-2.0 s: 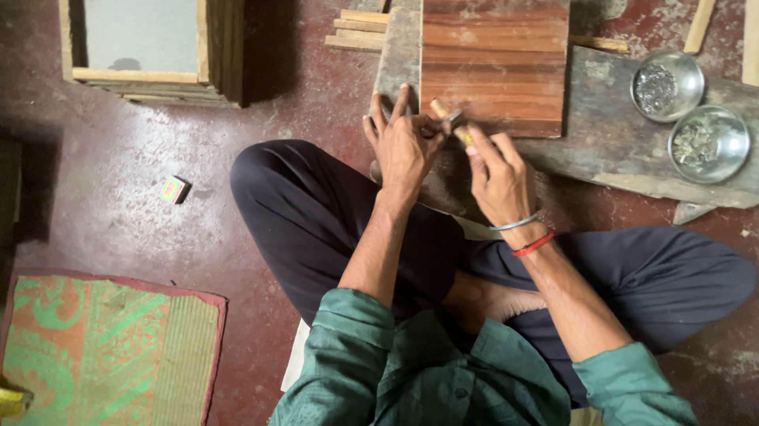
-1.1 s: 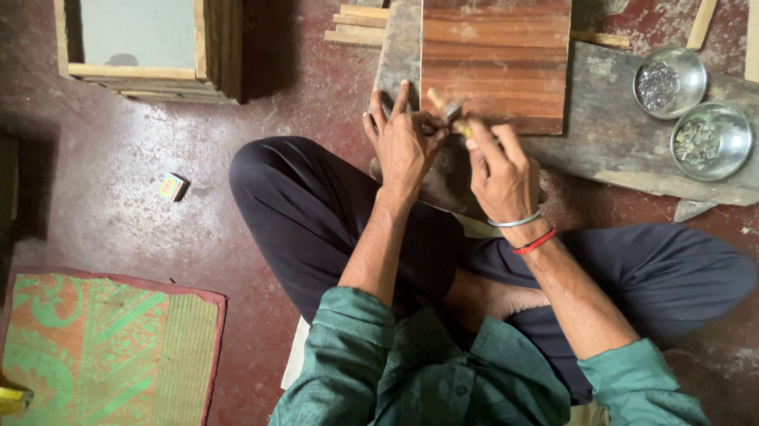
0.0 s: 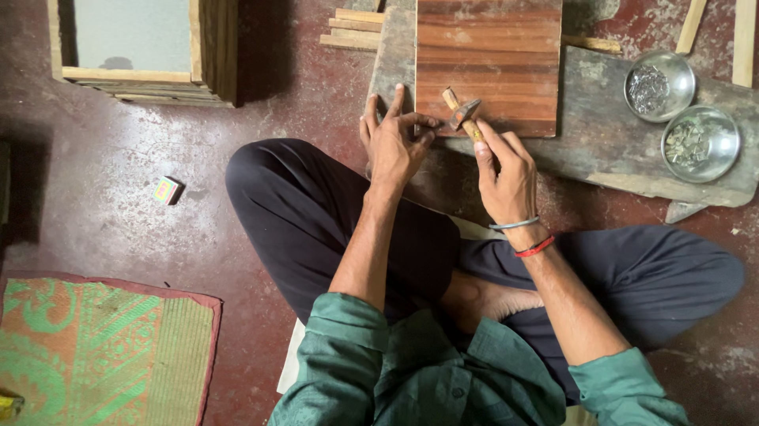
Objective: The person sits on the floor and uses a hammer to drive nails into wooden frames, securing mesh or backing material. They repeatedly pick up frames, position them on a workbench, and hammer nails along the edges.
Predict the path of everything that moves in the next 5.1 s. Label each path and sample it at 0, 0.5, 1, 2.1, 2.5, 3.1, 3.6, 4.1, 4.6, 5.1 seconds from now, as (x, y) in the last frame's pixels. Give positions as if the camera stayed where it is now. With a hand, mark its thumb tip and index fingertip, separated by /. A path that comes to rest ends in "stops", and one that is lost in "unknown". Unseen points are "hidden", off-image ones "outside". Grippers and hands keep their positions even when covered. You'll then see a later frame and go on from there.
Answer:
small hammer with wooden handle: (468, 124) (460, 128) (448, 137) (491, 120) (497, 111) (524, 131) (641, 134) (506, 119) (473, 123) (474, 110)
left hand: (433, 137)/(432, 124) (419, 138)/(422, 110) (425, 132)/(367, 82) (425, 132)/(372, 86) (424, 131)/(371, 84) (426, 130)/(374, 86) (440, 141)/(429, 105) (444, 146)/(398, 90) (429, 138)/(399, 87) (424, 143)/(413, 87)
right hand: (479, 143)/(481, 120) (470, 145)/(471, 124) (457, 152)/(455, 128) (492, 147)/(495, 118) (492, 143)/(499, 112) (527, 151)/(536, 125) (641, 155)/(650, 136) (509, 138)/(513, 117) (488, 147)/(480, 111) (475, 137)/(484, 103)

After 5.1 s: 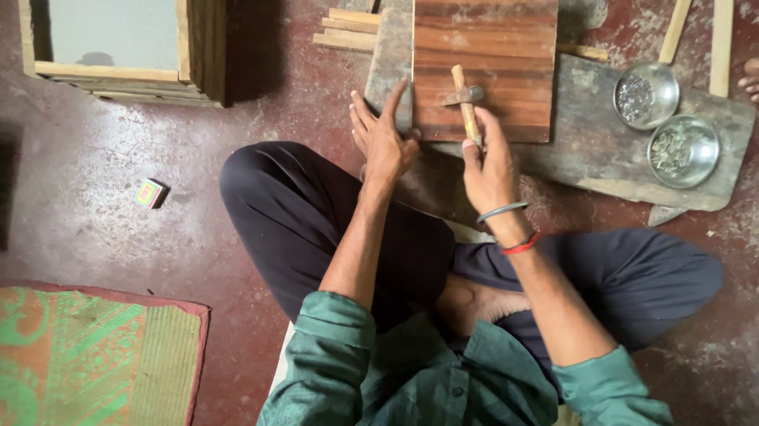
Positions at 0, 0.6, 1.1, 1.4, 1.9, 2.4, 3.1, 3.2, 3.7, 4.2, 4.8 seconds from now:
small hammer with wooden handle: (467, 111) (434, 125) (423, 140) (437, 128) (436, 118) (428, 125) (415, 127) (427, 136) (432, 145) (554, 167) (649, 140)
reddish wood-grain panel: (484, 70) (484, 70) (484, 70) (484, 70) (484, 70) (484, 70) (484, 70) (484, 70) (484, 70) (476, 52) (509, 50)
left hand: (412, 141)/(403, 84) (415, 136)/(412, 74) (404, 123)/(429, 69) (411, 131)/(431, 74) (420, 136)/(432, 74) (422, 139)/(430, 79) (420, 139)/(427, 77) (422, 137)/(425, 76) (416, 137)/(425, 75) (428, 132)/(428, 66) (420, 134)/(456, 81)
right hand: (467, 138)/(478, 105) (446, 164)/(456, 120) (443, 167)/(455, 120) (455, 165)/(467, 124) (452, 160)/(467, 122) (448, 163)/(463, 122) (442, 161)/(453, 131) (448, 166)/(458, 125) (445, 176)/(464, 137) (550, 192)/(564, 168) (598, 163)/(616, 154)

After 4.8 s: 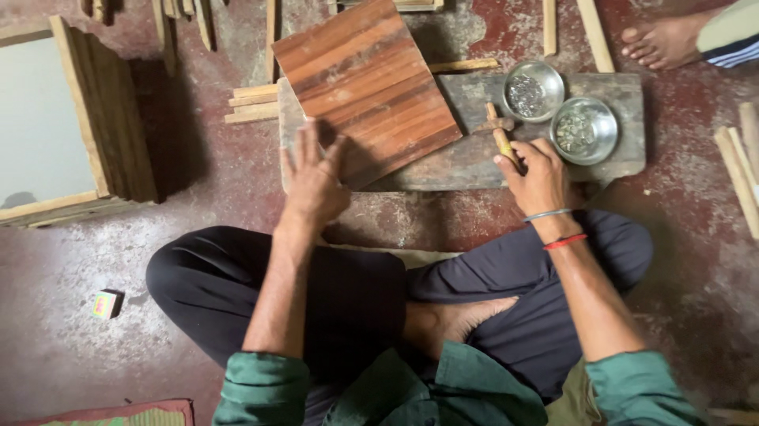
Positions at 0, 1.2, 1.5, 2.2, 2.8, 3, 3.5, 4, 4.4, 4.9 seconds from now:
small hammer with wooden handle: (503, 141) (485, 144) stops
reddish wood-grain panel: (366, 92) (355, 89) (350, 99) stops
left hand: (326, 187)/(340, 129) (374, 174)/(373, 152) (376, 172)/(372, 149) (381, 166)/(377, 146) (392, 172)/(376, 155) (393, 172)/(377, 155) (390, 162)/(377, 152) (390, 159)/(378, 155) (393, 161)/(381, 156) (395, 163)/(383, 161)
right hand: (497, 159)/(512, 144) (523, 95)/(527, 92) (479, 117)/(480, 113) (394, 144)/(387, 127) (389, 150)/(386, 121) (389, 149)/(387, 121) (387, 147)/(388, 121) (386, 153)/(390, 124) (413, 138)/(420, 110) (483, 161)/(493, 132)

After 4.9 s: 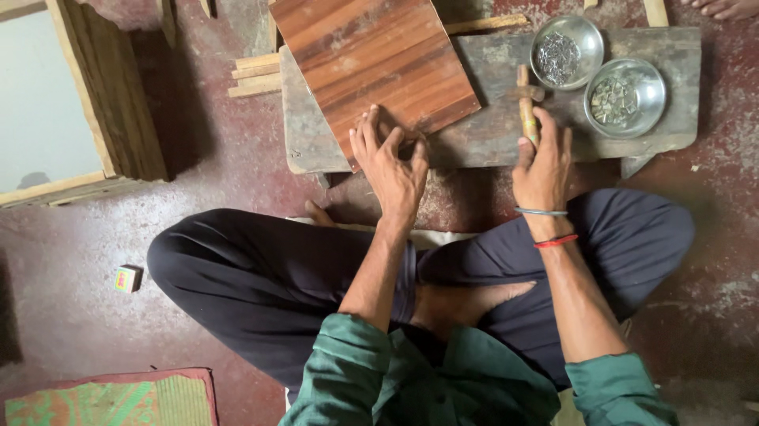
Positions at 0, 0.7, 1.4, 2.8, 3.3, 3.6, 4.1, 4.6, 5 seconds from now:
small hammer with wooden handle: (529, 121) (422, 134) (425, 130) (429, 133) (453, 136) (432, 140) (427, 148) (421, 158) (426, 153)
left hand: (422, 141)/(409, 138) (420, 140)/(407, 140) (419, 141)/(407, 142) (417, 142)/(405, 144) (419, 140)/(405, 140) (400, 151)/(402, 137) (397, 146)/(373, 106) stops
right hand: (524, 139)/(538, 105) (440, 145)/(442, 120) (445, 146)/(447, 119) (452, 148)/(448, 119) (457, 156)/(465, 141) (442, 154)/(451, 126) (439, 164)/(447, 135) stops

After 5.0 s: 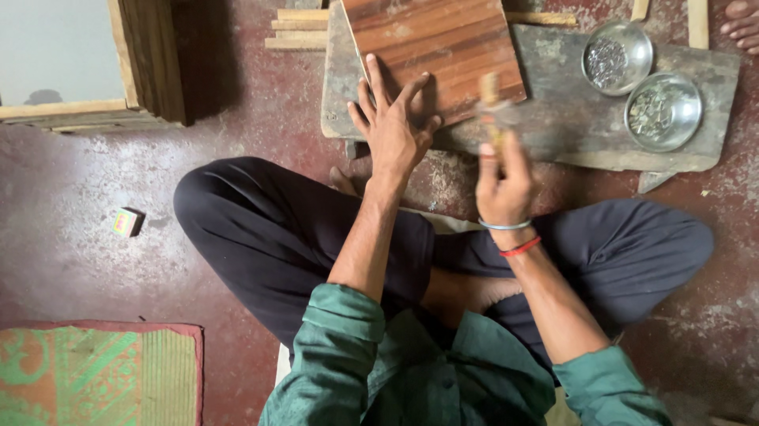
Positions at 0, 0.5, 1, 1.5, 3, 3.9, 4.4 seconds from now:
small hammer with wooden handle: (495, 128) (478, 115) (505, 101) (532, 102) (574, 110) stops
reddish wood-grain panel: (434, 51) (434, 51) (434, 51) (434, 51) (446, 27) (451, 30) (445, 27)
left hand: (437, 125)/(423, 79) (441, 122)/(426, 78) (441, 122)/(426, 78) (440, 123)/(426, 78) (411, 138)/(408, 115) (406, 141)/(402, 129) (404, 143)/(401, 129)
right hand: (487, 143)/(503, 116) (477, 132)/(489, 105) (500, 126)/(519, 101) (521, 123)/(543, 96) (536, 104)/(545, 76) (627, 58)/(629, 44) (636, 52)/(635, 45)

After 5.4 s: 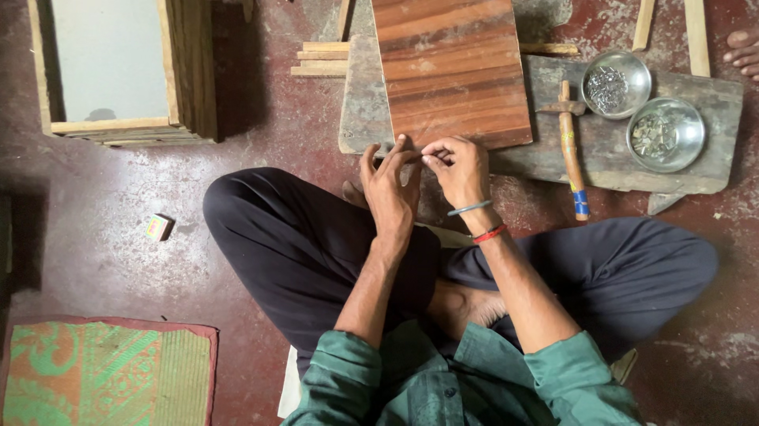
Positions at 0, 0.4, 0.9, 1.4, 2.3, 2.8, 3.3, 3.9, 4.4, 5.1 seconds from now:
small hammer with wooden handle: (570, 146) (570, 146) (570, 146) (570, 146) (561, 142) (558, 136) (446, 164) (444, 166) stops
right hand: (424, 158)/(426, 152) (421, 156)/(420, 148) (429, 153)/(425, 138) (425, 156)/(424, 137) (543, 167)/(572, 140) (555, 161)/(568, 138) (451, 183)/(450, 159) stops

